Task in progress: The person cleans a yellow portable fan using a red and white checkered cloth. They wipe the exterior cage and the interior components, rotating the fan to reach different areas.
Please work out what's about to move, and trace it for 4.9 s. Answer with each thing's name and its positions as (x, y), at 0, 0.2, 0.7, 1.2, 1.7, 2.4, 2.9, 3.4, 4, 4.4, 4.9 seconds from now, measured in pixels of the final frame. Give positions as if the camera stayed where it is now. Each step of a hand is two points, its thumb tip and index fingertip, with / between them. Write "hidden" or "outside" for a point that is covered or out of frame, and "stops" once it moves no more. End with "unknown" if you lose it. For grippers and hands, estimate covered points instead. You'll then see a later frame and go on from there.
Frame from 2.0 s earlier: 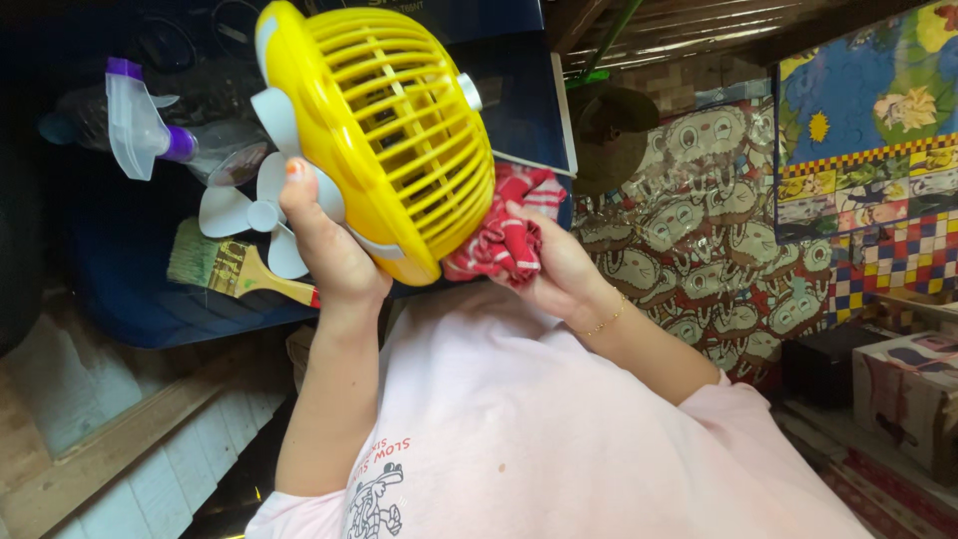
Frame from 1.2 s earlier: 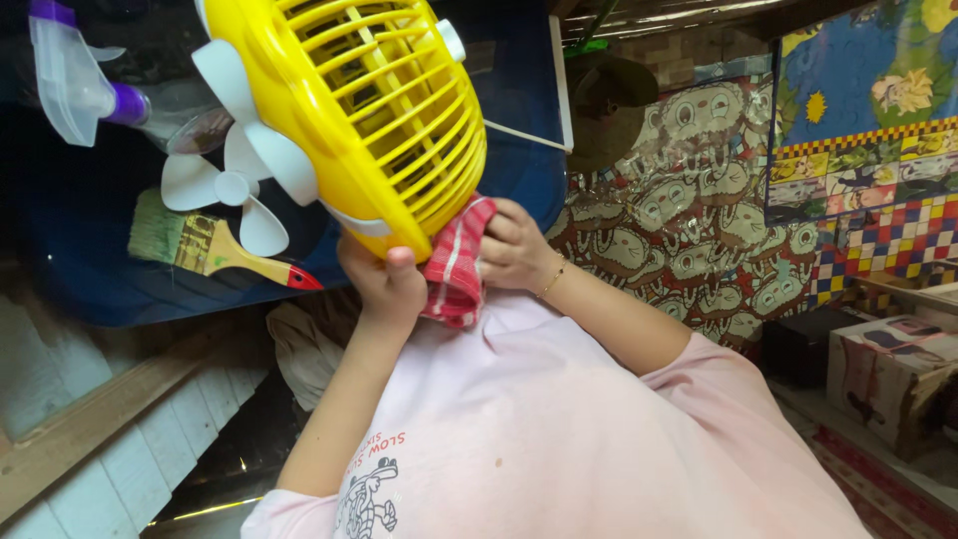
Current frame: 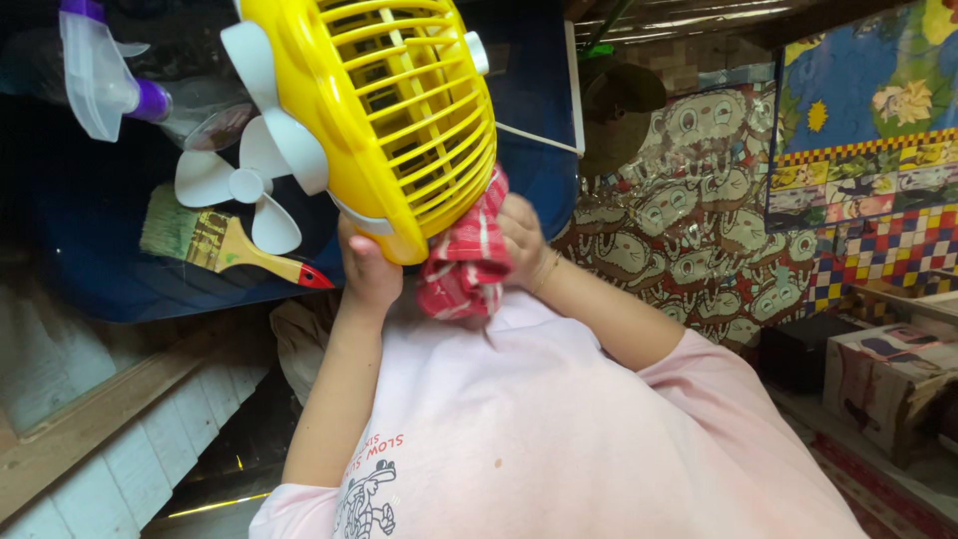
yellow portable fan: (374, 114) (373, 115) (361, 105) (366, 114) (363, 115) (359, 108) (355, 118) (357, 123) (367, 124) (349, 123) (369, 127)
red and white checkered cloth: (467, 258) (488, 216) (557, 133) (480, 227) (466, 258) (457, 257) (497, 216) (478, 254) (531, 160) (493, 14) (524, 183)
left hand: (353, 249)/(388, 172) (350, 245)/(393, 175) (332, 244)/(384, 181) (338, 250)/(384, 178) (342, 248)/(392, 175) (338, 248)/(386, 175) (331, 253)/(385, 182) (335, 261)/(384, 187) (298, 248)/(347, 184) (226, 229)/(256, 174) (338, 129)/(232, 72)
right hand: (465, 227)/(470, 222) (482, 210)/(486, 209) (527, 163)/(553, 133) (474, 230)/(488, 224) (473, 232)/(486, 223) (456, 244)/(471, 234) (473, 238)/(474, 214) (467, 239)/(457, 193) (548, 160)/(511, 139) (475, 73)/(475, 43) (479, 231)/(469, 214)

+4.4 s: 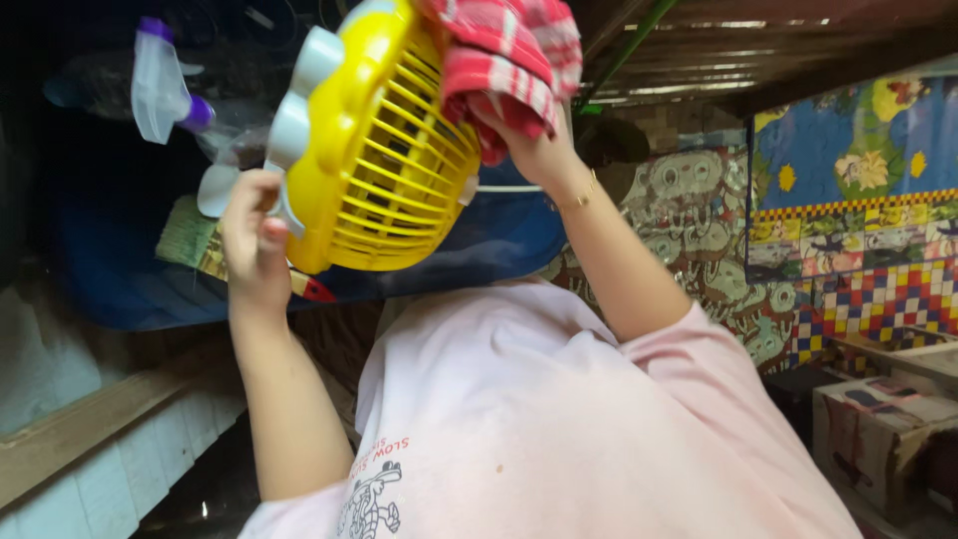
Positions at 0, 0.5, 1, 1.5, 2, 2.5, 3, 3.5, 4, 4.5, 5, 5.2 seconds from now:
yellow portable fan: (380, 144) (402, 144) (419, 146) (425, 197) (441, 209) (441, 203) (447, 196) (445, 196) (445, 192) (436, 187) stops
red and white checkered cloth: (506, 63) (528, 205) (588, 203) (583, 177) (553, 139) (527, 134) (486, 225) (481, 214) (556, 147) (530, 154) (519, 149) (541, 128)
left hand: (270, 224)/(292, 184) (387, 135)/(307, 85) (276, 124)/(270, 102) (303, 199)/(328, 179) (345, 228)/(366, 233) (426, 218)/(411, 170) (452, 221)/(442, 159) (462, 218)/(441, 159) (447, 211)/(434, 165) stops
right hand: (489, 110)/(489, 86) (487, 246)/(478, 231) (540, 232)/(545, 207) (565, 217)/(561, 196) (539, 161)/(542, 130) (506, 173)/(522, 130) (478, 261)/(478, 207) (484, 260)/(481, 206) (563, 164)/(548, 139) (540, 179)/(528, 148) (517, 159)/(503, 140) (538, 152)/(523, 133)

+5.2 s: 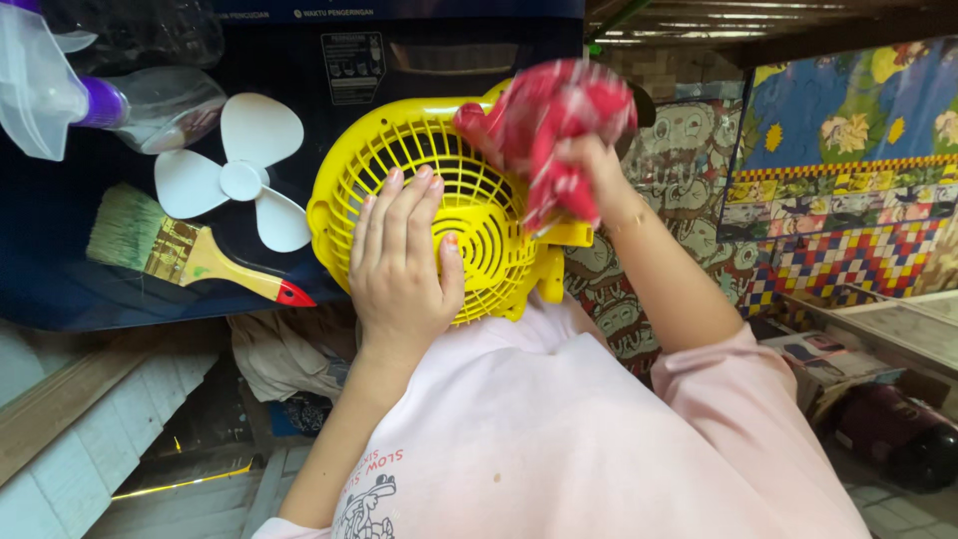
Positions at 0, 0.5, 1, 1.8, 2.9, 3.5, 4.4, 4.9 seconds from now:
yellow portable fan: (428, 210) (427, 212) (425, 210) (426, 211) (423, 213) (424, 210) (422, 223) (436, 186)
red and white checkered cloth: (554, 132) (534, 144) (531, 142) (519, 131) (503, 117) (506, 110) (501, 130) (577, 82)
left hand: (447, 239)/(434, 182) (450, 236)/(436, 180) (452, 235)/(440, 178) (452, 237)/(438, 183) (452, 238)/(440, 180) (452, 236)/(442, 179) (459, 242)/(441, 192) (479, 211)/(460, 128)
right hand: (548, 160)/(532, 135) (536, 173)/(525, 146) (534, 153)/(523, 119) (521, 152)/(513, 125) (511, 136)/(505, 93) (511, 118)/(497, 95) (509, 136)/(494, 113) (577, 104)/(575, 78)

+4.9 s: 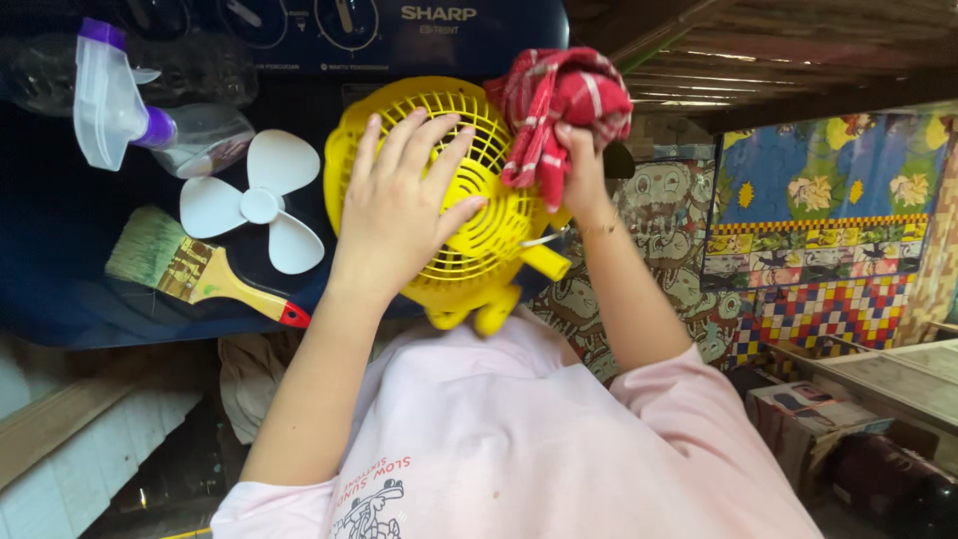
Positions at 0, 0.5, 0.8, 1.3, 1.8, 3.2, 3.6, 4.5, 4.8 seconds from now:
yellow portable fan: (440, 192) (409, 202) (410, 206) (410, 204) (405, 203) (402, 208) (398, 215) (392, 212) (414, 228)
red and white checkered cloth: (560, 114) (554, 216) (540, 245) (539, 247) (548, 239) (537, 213) (541, 197) (532, 182) (559, 175)
left hand: (478, 202)/(464, 131) (461, 219)/(448, 149) (464, 230)/(452, 164) (465, 229)/(454, 164) (464, 232)/(447, 167) (437, 220)/(386, 166) (438, 224)/(371, 166) (434, 226)/(371, 166) (361, 211)/(322, 178)
right hand: (560, 131)/(558, 112) (556, 234)/(526, 223) (525, 271)/(522, 243) (522, 261)/(518, 229) (529, 263)/(526, 234) (527, 226)/(524, 205) (535, 229)/(523, 205) (519, 205)/(518, 185) (546, 194)/(534, 182)

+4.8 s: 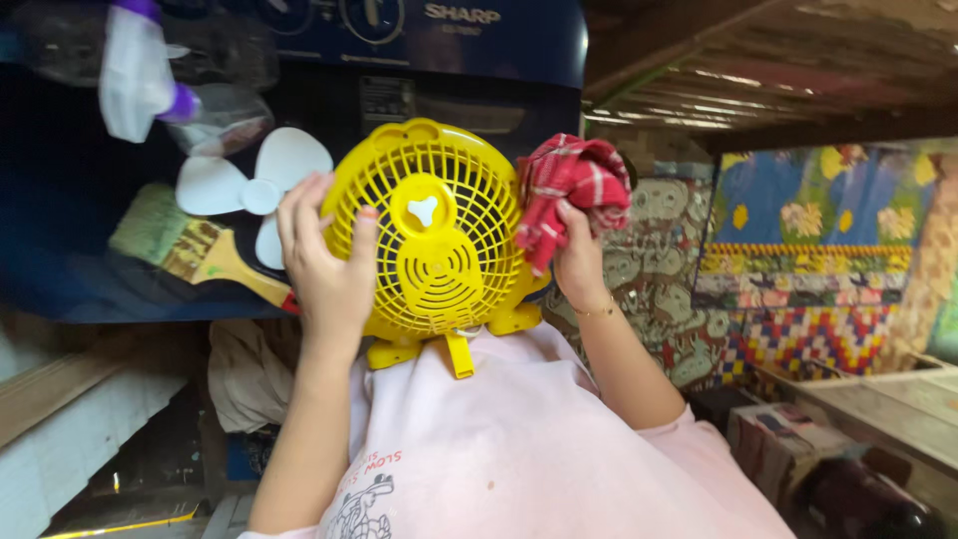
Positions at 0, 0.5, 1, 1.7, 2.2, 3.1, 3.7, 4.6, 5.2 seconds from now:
yellow portable fan: (428, 237) (438, 219) (461, 229) (464, 272) (510, 227) (495, 182) (472, 189) (447, 178) (456, 218)
red and white checkered cloth: (572, 189) (583, 214) (614, 258) (559, 355) (488, 367) (550, 298) (554, 303) (555, 251) (522, 244)
left hand: (379, 219)/(340, 184) (430, 263)/(353, 192) (465, 334)/(384, 271) (431, 275)/(362, 208) (483, 296)/(413, 255) (509, 292)/(487, 256) (505, 308)/(497, 280) (462, 288)/(460, 251) (430, 143)/(483, 134)
right hand: (559, 207)/(547, 195) (568, 232)/(559, 223) (570, 224)/(563, 209) (513, 331)/(516, 301) (504, 352)/(499, 345) (518, 272)/(511, 234) (512, 289)/(543, 252) (510, 267)/(511, 226) (491, 279)/(487, 259)

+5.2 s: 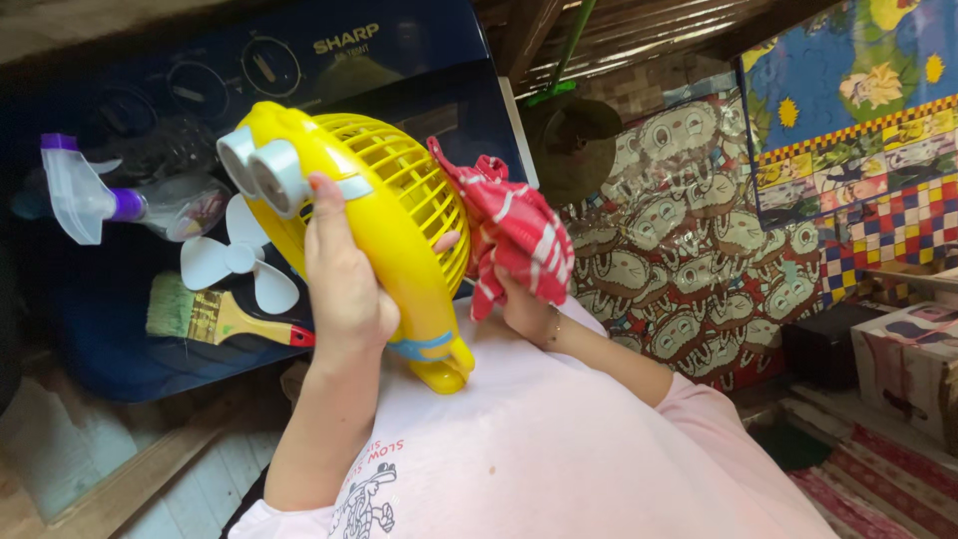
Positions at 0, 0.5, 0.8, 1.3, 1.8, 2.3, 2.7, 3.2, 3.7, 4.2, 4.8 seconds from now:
yellow portable fan: (365, 228) (371, 227) (382, 227) (390, 245) (394, 254) (393, 262) (375, 257) (351, 259) (342, 277) (357, 272) (360, 273)
red and white checkered cloth: (513, 231) (501, 291) (508, 274) (516, 295) (527, 297) (540, 314) (556, 313) (503, 324) (526, 286) (521, 275) (516, 305)
left hand: (306, 174)/(370, 149) (338, 197)/(356, 156) (350, 203)/(389, 169) (268, 190)/(349, 145) (279, 203)/(354, 157) (296, 240)/(382, 200) (443, 318)/(395, 252) (381, 314)/(347, 235) (383, 316)/(342, 240) (365, 317)/(345, 229) (357, 302)/(335, 223)
right hand: (493, 273)/(485, 255) (477, 290)/(469, 267) (483, 291)/(483, 267) (484, 320)/(492, 299) (494, 313)/(520, 292) (517, 308)/(514, 292) (513, 313)/(508, 297) (492, 331)/(494, 318) (526, 261)/(527, 242) (517, 306)/(510, 268) (489, 316)/(486, 294)

